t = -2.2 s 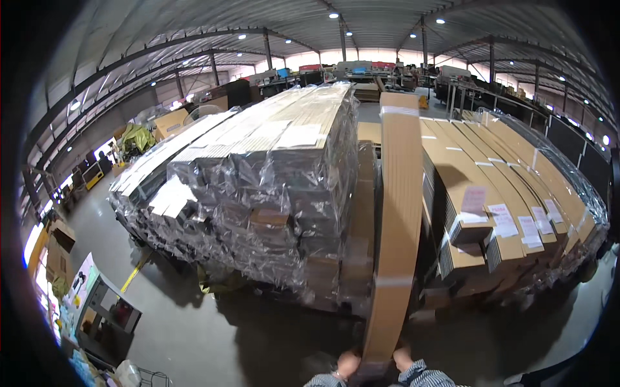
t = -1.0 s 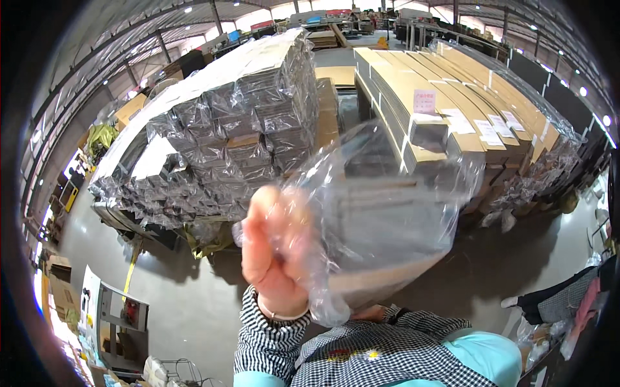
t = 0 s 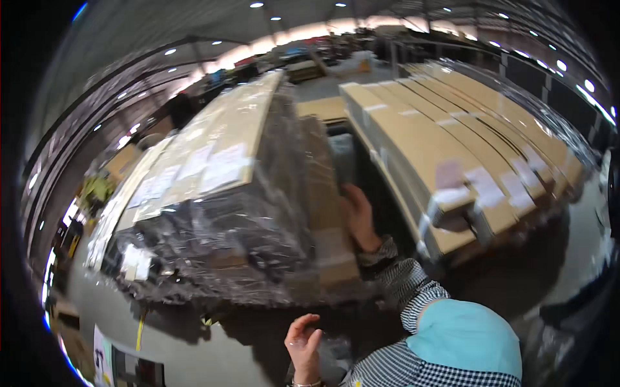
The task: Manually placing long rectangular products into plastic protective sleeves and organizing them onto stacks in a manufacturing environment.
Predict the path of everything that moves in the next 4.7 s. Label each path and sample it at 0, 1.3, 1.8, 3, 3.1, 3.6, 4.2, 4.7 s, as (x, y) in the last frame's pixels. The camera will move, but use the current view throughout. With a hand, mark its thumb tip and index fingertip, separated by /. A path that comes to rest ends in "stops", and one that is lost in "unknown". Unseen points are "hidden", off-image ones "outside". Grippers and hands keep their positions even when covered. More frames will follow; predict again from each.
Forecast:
long tan bundle of panels with pink label: (407, 145) (407, 145) (407, 145) (443, 205) (429, 168) (433, 347) (438, 334) (391, 218)
clear plastic sleeve: hidden (482, 379) (462, 369) (464, 345) (448, 341) (436, 351) (435, 323) (395, 234)
left hand: (321, 330)/(310, 316) (475, 363)/(471, 365) (458, 354)/(457, 347) (445, 325)/(446, 336) (432, 334)/(423, 326) (418, 363)/(414, 360) outside (324, 344)/(322, 331)
right hand: (343, 201)/(345, 189) (526, 351)/(530, 349) (509, 335)/(512, 332) (482, 306)/(476, 312) (464, 310)/(461, 314) (456, 330)/(457, 327) (421, 368)/(431, 340) (406, 242)/(412, 214)

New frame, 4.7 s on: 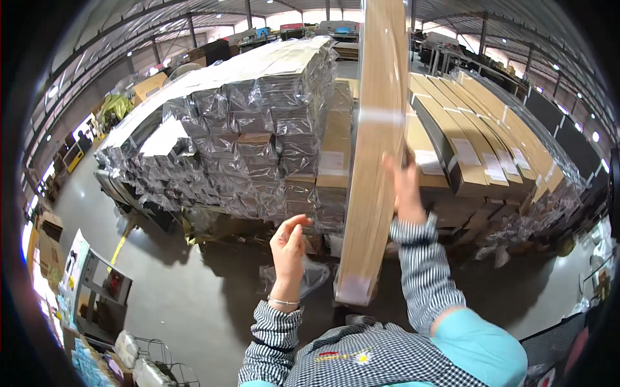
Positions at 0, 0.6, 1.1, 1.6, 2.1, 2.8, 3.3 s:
long tan bundle of panels with pink label: (378, 150) (358, 148) (336, 129) stops
long tan bundle of panels with white label: (420, 140) (410, 132) (402, 124) (418, 183) (436, 190) (447, 187) (447, 187)
clear plastic sleeve: (378, 155) (358, 151) (336, 133) stops
clear plastic sleeve: hidden hidden hidden (352, 307) (409, 319) (438, 333) (417, 308)
left hand: (300, 225)/(302, 214) (326, 224)/(324, 213) (310, 235)/(315, 223) (314, 235)/(338, 222) (400, 266)/(409, 271) (421, 295)/(412, 316) (404, 297)/(405, 294)
right hand: (385, 158)/(395, 149) (351, 108)/(340, 114) (408, 166)/(422, 153) (390, 268)/(392, 261) (452, 282)/(451, 276) (484, 292)/(468, 305) (451, 297)/(453, 295)

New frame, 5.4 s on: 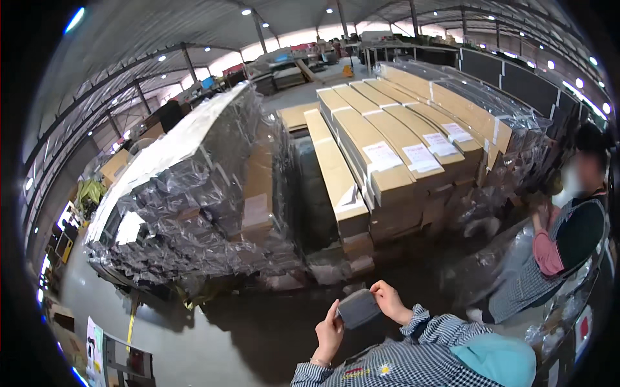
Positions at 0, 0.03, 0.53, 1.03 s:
long tan bundle of panels with white label: (357, 308) (355, 305) (333, 292) (295, 186)
clear plastic sleeve: (358, 313) (357, 310) (342, 269) (303, 188)
left hand: (333, 319)/(332, 303) (335, 317)/(334, 303) (284, 310)/(296, 323) (245, 281)/(246, 267)
right hand: (370, 292)/(372, 289) (370, 290)/(371, 288) (358, 338)/(366, 307) (317, 223)/(326, 200)

